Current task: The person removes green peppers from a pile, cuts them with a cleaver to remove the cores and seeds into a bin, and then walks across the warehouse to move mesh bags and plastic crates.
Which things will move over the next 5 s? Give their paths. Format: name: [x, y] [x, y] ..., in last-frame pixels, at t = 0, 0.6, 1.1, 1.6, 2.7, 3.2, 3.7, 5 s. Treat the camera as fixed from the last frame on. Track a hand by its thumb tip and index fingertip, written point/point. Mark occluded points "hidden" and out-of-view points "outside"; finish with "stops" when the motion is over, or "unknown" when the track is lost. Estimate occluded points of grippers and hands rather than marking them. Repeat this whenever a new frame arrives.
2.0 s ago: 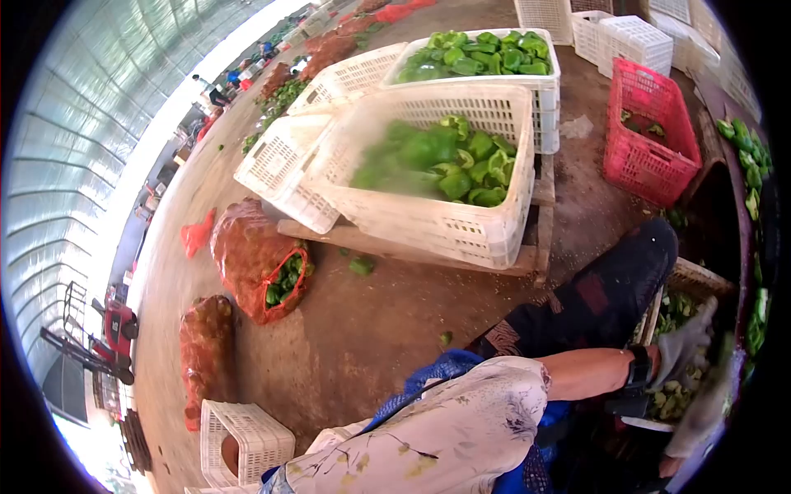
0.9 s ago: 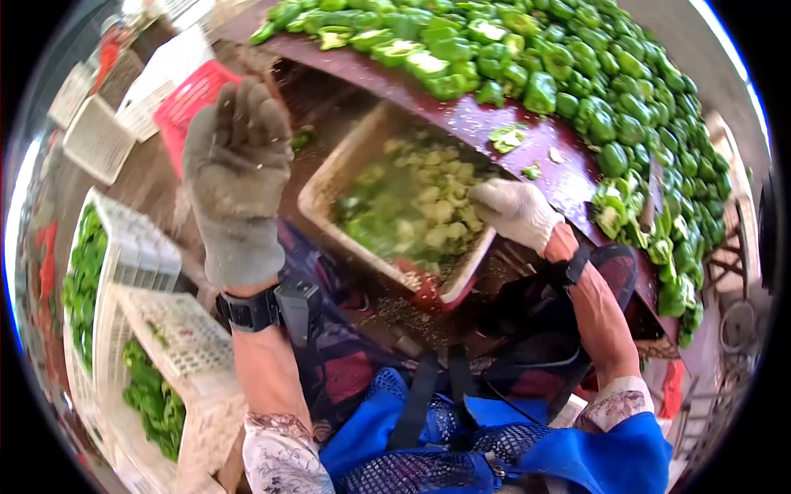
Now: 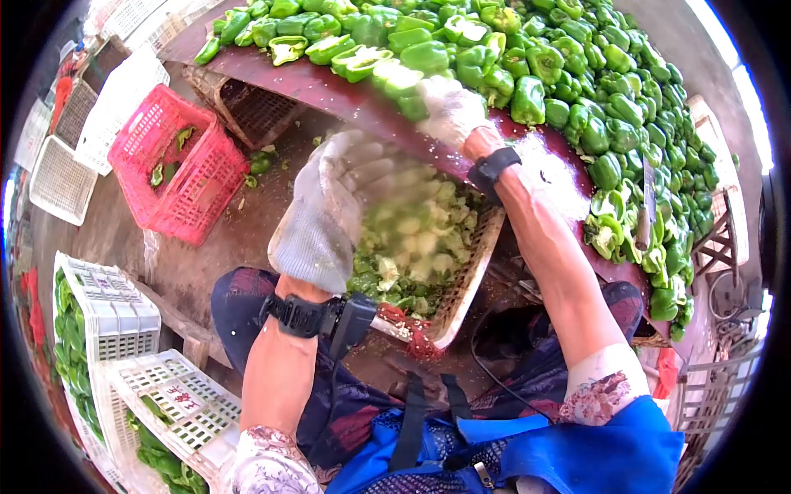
green pepper half: [414, 104] [438, 213] [485, 224] [491, 212] [472, 260] [482, 265] [480, 271] [502, 234]
left hand: [341, 135]/[363, 134] [416, 153]/[454, 150] [463, 167]/[476, 172] [442, 160]/[460, 151] [471, 208]/[471, 233] [484, 230]/[470, 203] [483, 249]/[482, 215] [467, 186]/[474, 172]
right hand: [421, 112]/[423, 98] [452, 217]/[443, 180] [477, 187]/[481, 178] [490, 219]/[493, 206] [455, 282]/[450, 247] [459, 288]/[460, 258] [460, 291]/[458, 270] [500, 236]/[486, 206]

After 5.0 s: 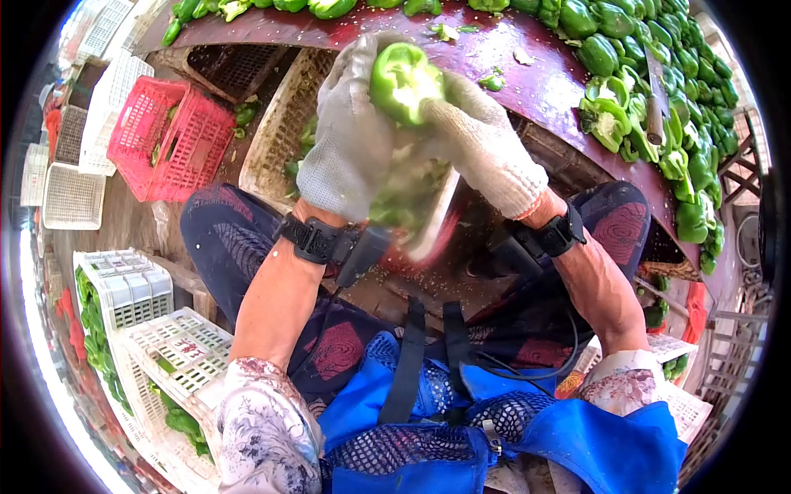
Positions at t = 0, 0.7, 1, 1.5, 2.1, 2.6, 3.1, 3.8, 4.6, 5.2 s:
green pepper half: [405, 84] [444, 81] [427, 82] [433, 78] [396, 66] [204, 116] hidden hidden hidden hidden
green pepper half: [331, 6] [331, 6] [331, 6] [331, 6] [331, 6] [331, 6] [324, 4] [315, 89] [254, 145] [223, 182]
left hand: [381, 56]/[396, 45] [455, 113]/[439, 83] [455, 119]/[428, 88] [442, 114]/[433, 105] [339, 44]/[393, 43] [161, 114]/[197, 94] [67, 261]/[73, 217] [275, 51]/[332, 47] [301, 101]/[315, 82] [178, 197]/[185, 180]
right hand: [429, 101]/[421, 79] [467, 69]/[454, 62] [454, 76]/[450, 56] [462, 68]/[445, 58] [436, 88]/[404, 43] [358, 51]/[345, 18] [321, 14]/outside [352, 103]/[318, 67] [359, 99]/[317, 58] [240, 185]/[199, 170]

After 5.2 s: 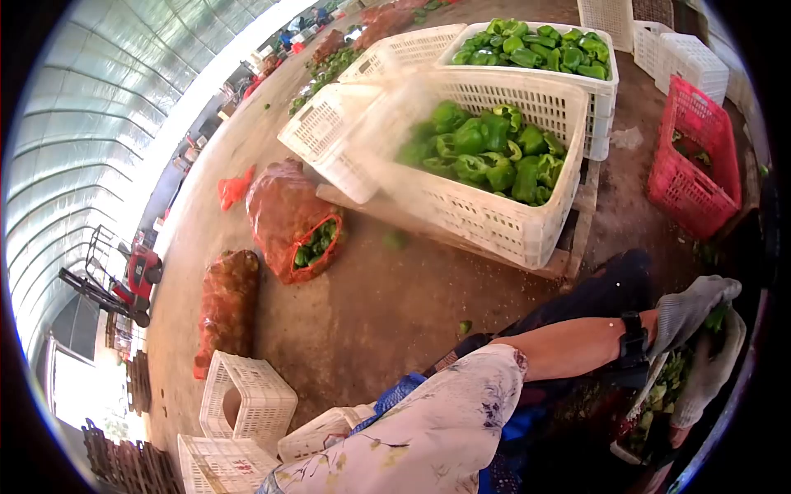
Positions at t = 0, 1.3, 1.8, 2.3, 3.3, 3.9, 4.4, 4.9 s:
green pepper half: [716, 317] [707, 399] [698, 418] hidden [730, 196] hidden hidden hidden
left hand: [728, 294]/[731, 297] [716, 399]/[720, 407] unknown
right hand: [712, 338]/[732, 312] [693, 408]/[697, 405] unknown

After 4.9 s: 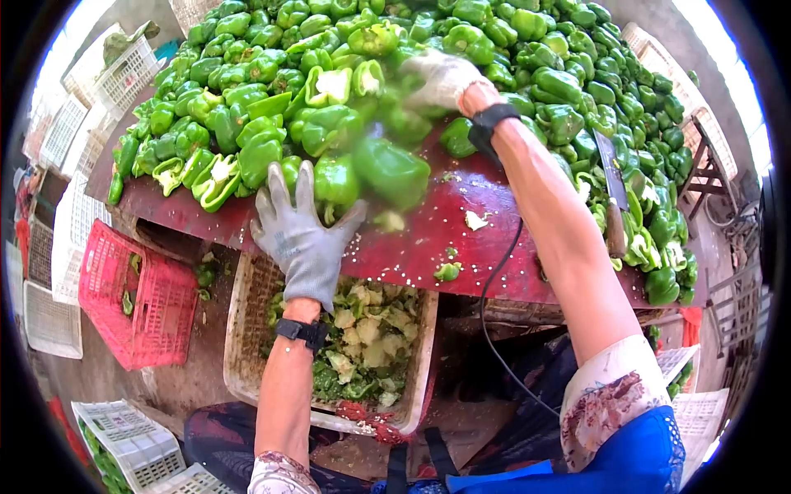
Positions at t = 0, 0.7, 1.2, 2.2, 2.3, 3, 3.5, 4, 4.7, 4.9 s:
cleaver with wooden handle: [612, 183] [612, 183] [612, 183] hidden hidden [612, 173] [643, 146] [621, 167] [638, 189] [635, 214]
long green bell pepper: [336, 180] [403, 205] [401, 206] stops
green bell pepper: hidden hidden hidden hidden hidden [498, 197] [498, 197] [498, 197] [576, 199] [557, 209]
left hand: [358, 208]/[302, 164] [410, 210]/[377, 167] [417, 211]/[372, 169] [414, 206]/[369, 167] [412, 206]/[370, 166] [449, 103]/[423, 81] [472, 120]/[450, 114] [541, 167]/[539, 124] [588, 178]/[574, 172] [576, 201]/[555, 183]
right hand: [415, 101]/[406, 71] [416, 55]/[423, 35] [407, 122]/[398, 94] [508, 81]/[499, 66] [538, 94]/[526, 90] [613, 215]/[622, 189] [653, 203]/[662, 184] [642, 227]/[642, 206] [658, 260]/[663, 233] [648, 291]/[666, 254]

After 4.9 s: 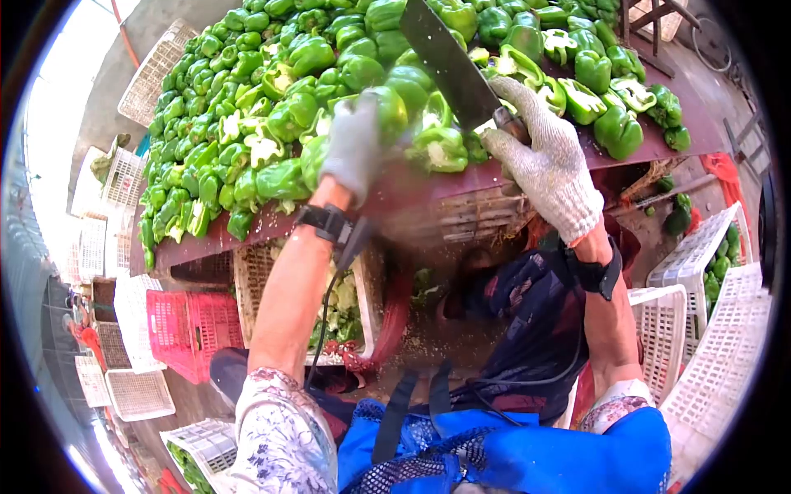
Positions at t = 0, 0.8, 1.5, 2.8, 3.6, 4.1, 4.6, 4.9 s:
cleaver with wooden handle: [452, 68] [379, 167] [346, 187] [326, 214] [260, 149] [260, 138] [402, 38] [429, 45]
large green bell pepper: [318, 161] [318, 161] [328, 156] [332, 174] [292, 162] hidden hidden hidden
long green bell pepper: [284, 180] [284, 180] [284, 180] [284, 180] [252, 173] hidden hidden hidden
green bell pepper: [384, 114] [373, 150] hidden hidden hidden hidden hidden hidden
left hand: [385, 98]/[378, 94] [347, 184]/[324, 170] [335, 171]/[302, 151] [337, 210]/[318, 189] [310, 177]/[267, 147] [294, 153]/[254, 130] [310, 55]/[308, 28] [325, 63]/[321, 36]
right hand: [492, 135]/[493, 82] [418, 190]/[413, 155] [406, 222]/[404, 175] [378, 231]/[367, 205] [335, 175]/[310, 149] [335, 155]/[314, 135] [456, 117]/[466, 66] [484, 117]/[491, 68]

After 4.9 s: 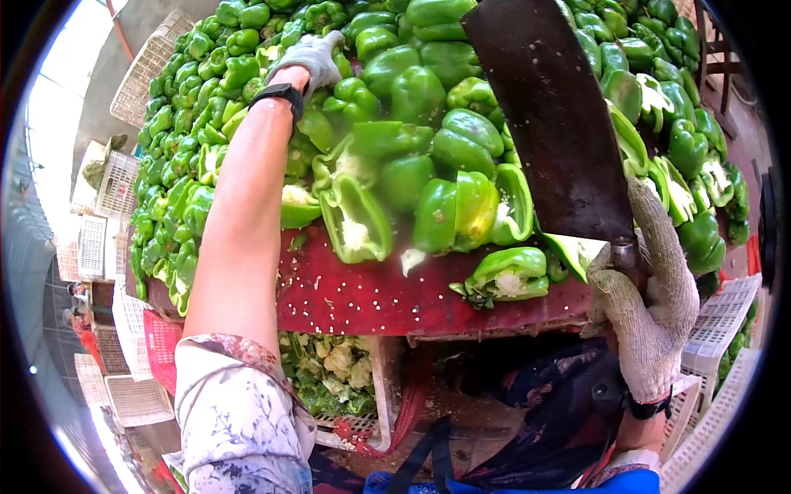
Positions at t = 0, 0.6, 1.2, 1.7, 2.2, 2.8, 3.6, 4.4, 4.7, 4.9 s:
cleaver with wooden handle: [556, 130] [400, 42] [315, 75] [286, 90] [533, 111] [570, 114] [529, 89] [278, 386] [304, 344] [294, 320]
round green bell pepper: [336, 62] [302, 270] [276, 258] [266, 265] [273, 247] [260, 261] stops
small green bell pepper: hidden hidden hidden hidden hidden hidden [236, 94] [326, 319] [316, 323] [312, 300]
left hand: [339, 80]/[336, 40] [318, 304]/[269, 253] [300, 283]/[228, 247] [291, 286]/[217, 260] [308, 267]/[224, 240] [378, 138]/[350, 100] [234, 74]/[222, 68] [340, 352]/[289, 311] [340, 345]/[293, 314] [336, 315]/[288, 286]
right hand: [599, 274]/[626, 183] [498, 178]/[486, 30] [311, 135]/[323, 133] [343, 143]/[324, 96] [556, 205]/[581, 119] [589, 231]/[612, 140] [578, 224]/[597, 120] [405, 442]/[358, 438] [392, 399]/[364, 363] [374, 375]/[357, 339]

